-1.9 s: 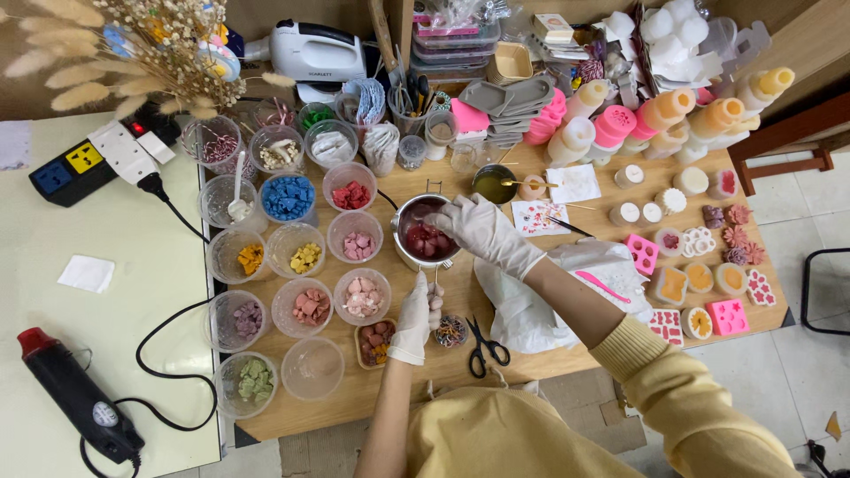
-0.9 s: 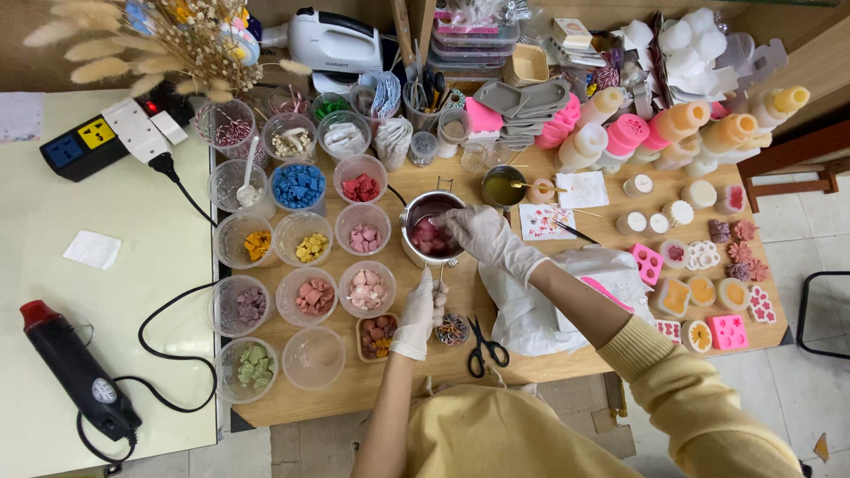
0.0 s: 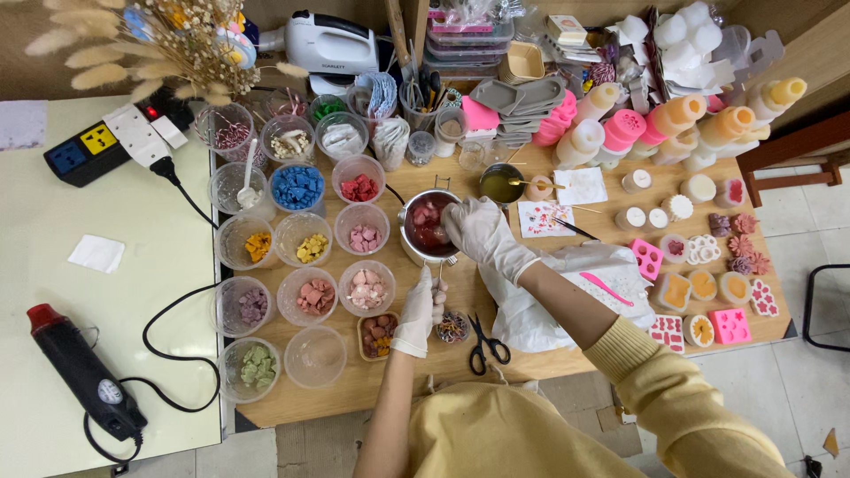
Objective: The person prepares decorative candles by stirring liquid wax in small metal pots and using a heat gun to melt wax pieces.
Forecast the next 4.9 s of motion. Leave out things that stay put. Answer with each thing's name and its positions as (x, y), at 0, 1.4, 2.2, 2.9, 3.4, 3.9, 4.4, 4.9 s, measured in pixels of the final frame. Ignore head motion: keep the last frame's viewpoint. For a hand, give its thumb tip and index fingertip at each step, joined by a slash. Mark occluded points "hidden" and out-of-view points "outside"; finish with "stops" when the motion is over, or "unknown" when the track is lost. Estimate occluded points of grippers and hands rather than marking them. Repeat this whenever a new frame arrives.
left hand: (424, 266)/(440, 290) (419, 265)/(435, 287) (402, 331)/(401, 336) (406, 372)/(400, 371) (371, 361)/(368, 358) (339, 362)/(346, 354) (361, 353)/(360, 343) (357, 357)/(360, 345)
right hand: (446, 224)/(447, 216) (456, 251)/(453, 253) (451, 251)/(443, 265) (445, 258)/(445, 272) (434, 261)/(434, 269) (451, 270)/(441, 260) (439, 261)/(435, 265) (443, 261)/(448, 258)

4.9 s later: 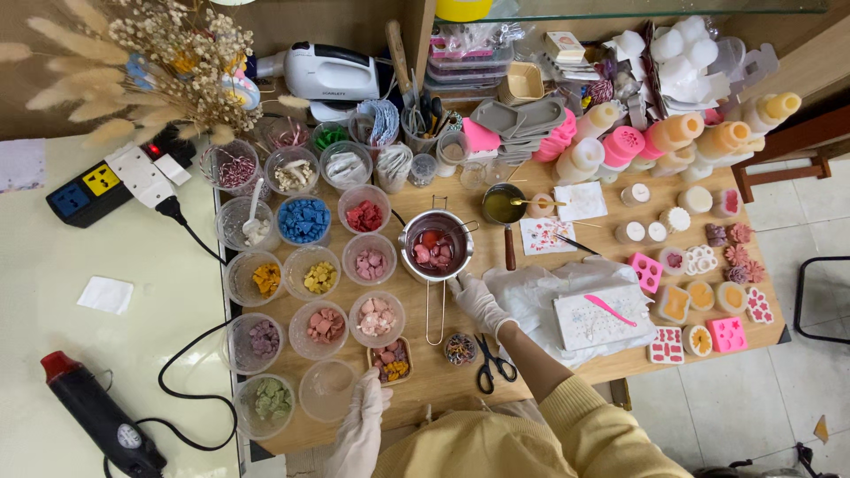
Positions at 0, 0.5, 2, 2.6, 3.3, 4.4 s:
white paper tissue: (580, 200) (580, 200) (454, 287) stops
left hand: (372, 386)/(374, 371) (405, 374)/(403, 365) (449, 316)/(423, 289) (440, 314)/(425, 292) (442, 322)/(426, 291) (440, 325)/(423, 290)
right hand: (449, 277)/(454, 273) (529, 274)/(522, 266) (461, 301)/(468, 277) (454, 266)/(441, 281) (457, 290)/(489, 271) (470, 285)/(465, 281)

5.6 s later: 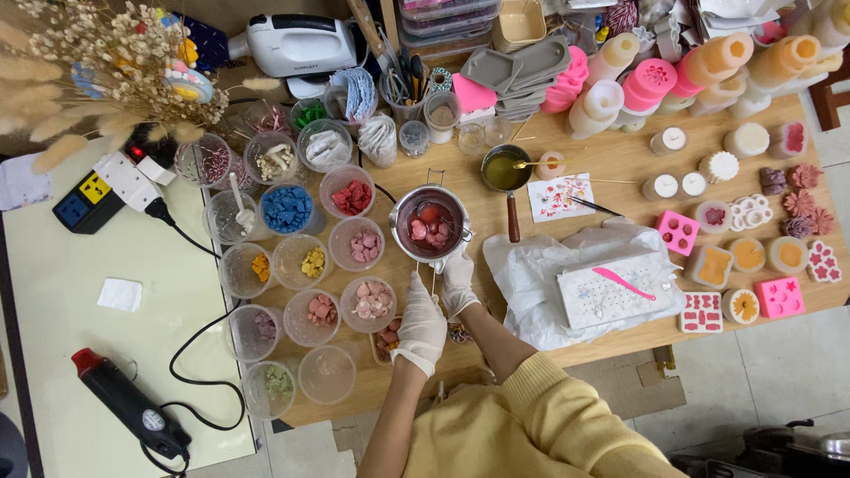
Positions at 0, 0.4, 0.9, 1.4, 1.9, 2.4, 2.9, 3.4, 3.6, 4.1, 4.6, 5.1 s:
black heat gun with red nozzle: (129, 404) (129, 404) (129, 404) (129, 404) (129, 404) (129, 404) (129, 404) (129, 404) (129, 404) (129, 404) (71, 436) outside
white paper tissue: (449, 260) (442, 263) (445, 264) (440, 265) (449, 257) (437, 264) (451, 250) (476, 263) (594, 206) (593, 162) stops
left hand: (432, 305)/(413, 272) (432, 306)/(412, 274) (429, 301)/(410, 274) (428, 307)/(408, 275) (427, 302)/(408, 271) (426, 301)/(407, 268) (427, 302)/(407, 271) (436, 293)/(410, 270) (444, 295)/(408, 271) (263, 406)/(239, 403) (78, 426)/(79, 428) outside
right hand: (452, 239)/(443, 240) (451, 244)/(444, 242) (448, 238)/(443, 235) (453, 239)/(445, 244) (452, 241)/(443, 243) (449, 242)/(438, 243) (461, 233)/(453, 235) (503, 247)/(494, 246) (611, 201)/(604, 202) (632, 121)/(661, 105) unknown

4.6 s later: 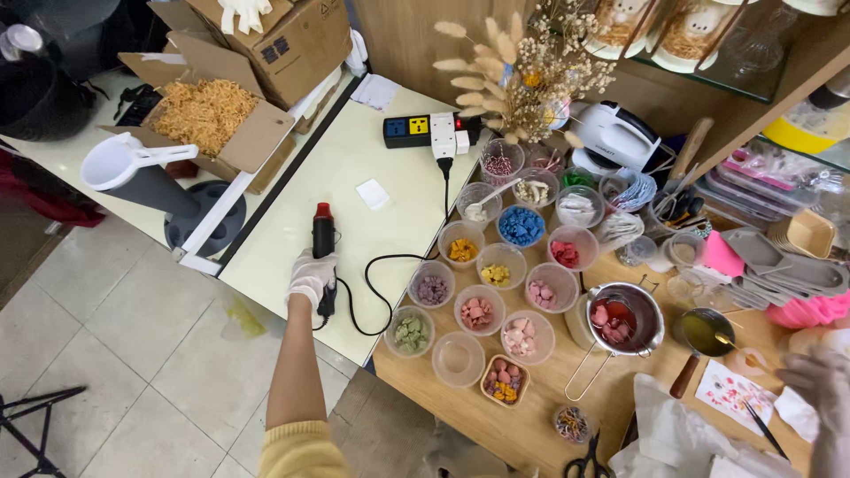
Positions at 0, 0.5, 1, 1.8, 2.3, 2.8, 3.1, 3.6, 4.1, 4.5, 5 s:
black heat gun with red nozzle: (324, 258) (437, 285) (735, 417) (720, 451) (719, 445) (728, 445) (735, 446) (733, 450) (735, 448) stops
left hand: (337, 256)/(328, 257) (478, 275)/(429, 249) (548, 457)/(543, 439) (584, 401)/(589, 362) (564, 401)/(583, 361) (562, 397)/(584, 358) (563, 398)/(584, 357) (560, 393)/(583, 354) stops

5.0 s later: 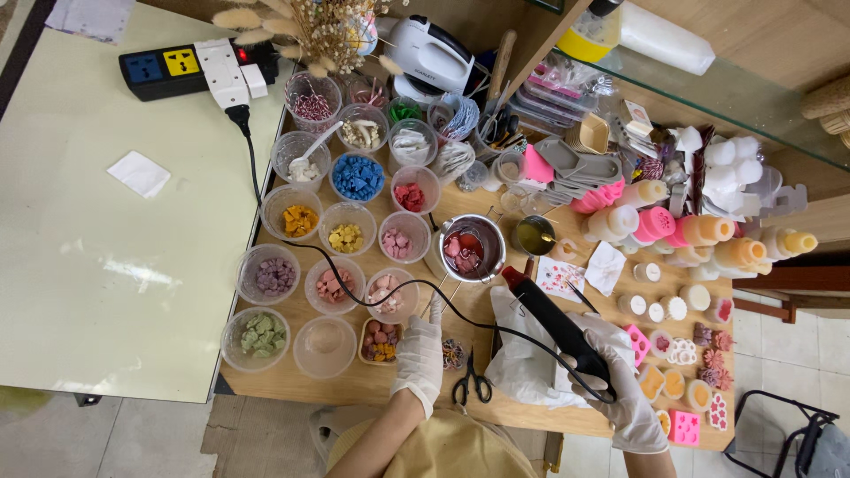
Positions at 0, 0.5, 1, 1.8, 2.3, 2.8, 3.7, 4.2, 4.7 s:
black heat gun with red nozzle: (555, 321) (553, 325) (553, 326) (551, 325) (551, 323) (550, 323) (559, 321) (567, 322) (564, 292)
left hand: (416, 337)/(430, 292) (415, 337)/(431, 293) (416, 337)/(431, 293) (410, 337)/(432, 294) (413, 337)/(432, 293) (408, 336)/(432, 292) (413, 334)/(434, 291) (411, 336)/(433, 293) (437, 336)/(439, 299)
right hand: (590, 334)/(571, 347) (590, 338)/(570, 346) (592, 338)/(572, 355) (592, 339)/(573, 354) (591, 337)/(570, 347) (588, 339)/(571, 352) (594, 334)/(570, 333) (600, 332)/(578, 347) (588, 304)/(561, 287)

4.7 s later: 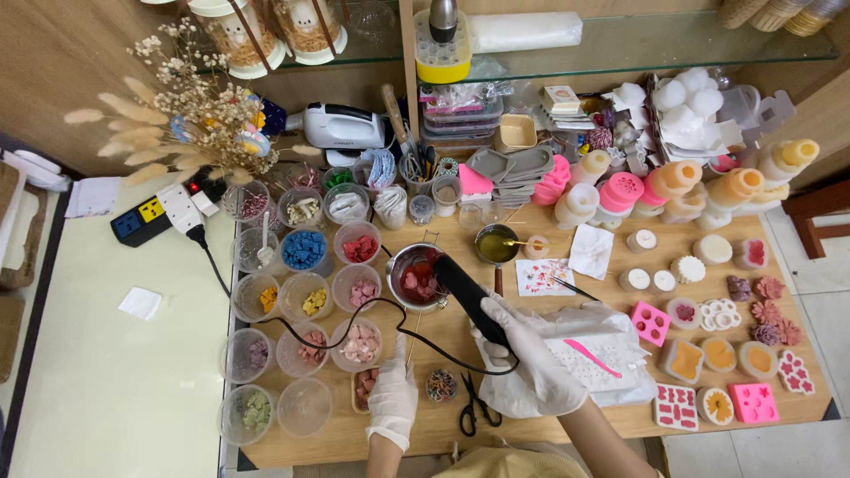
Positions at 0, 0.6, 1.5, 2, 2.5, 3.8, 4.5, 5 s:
black heat gun with red nozzle: (470, 297) (444, 291) (433, 262) (402, 247) (399, 245) (393, 249) (392, 251) (399, 249)
right hand: (488, 302)/(475, 292) (453, 295)/(451, 283) (418, 265)/(432, 247) (379, 255)/(396, 246) stops

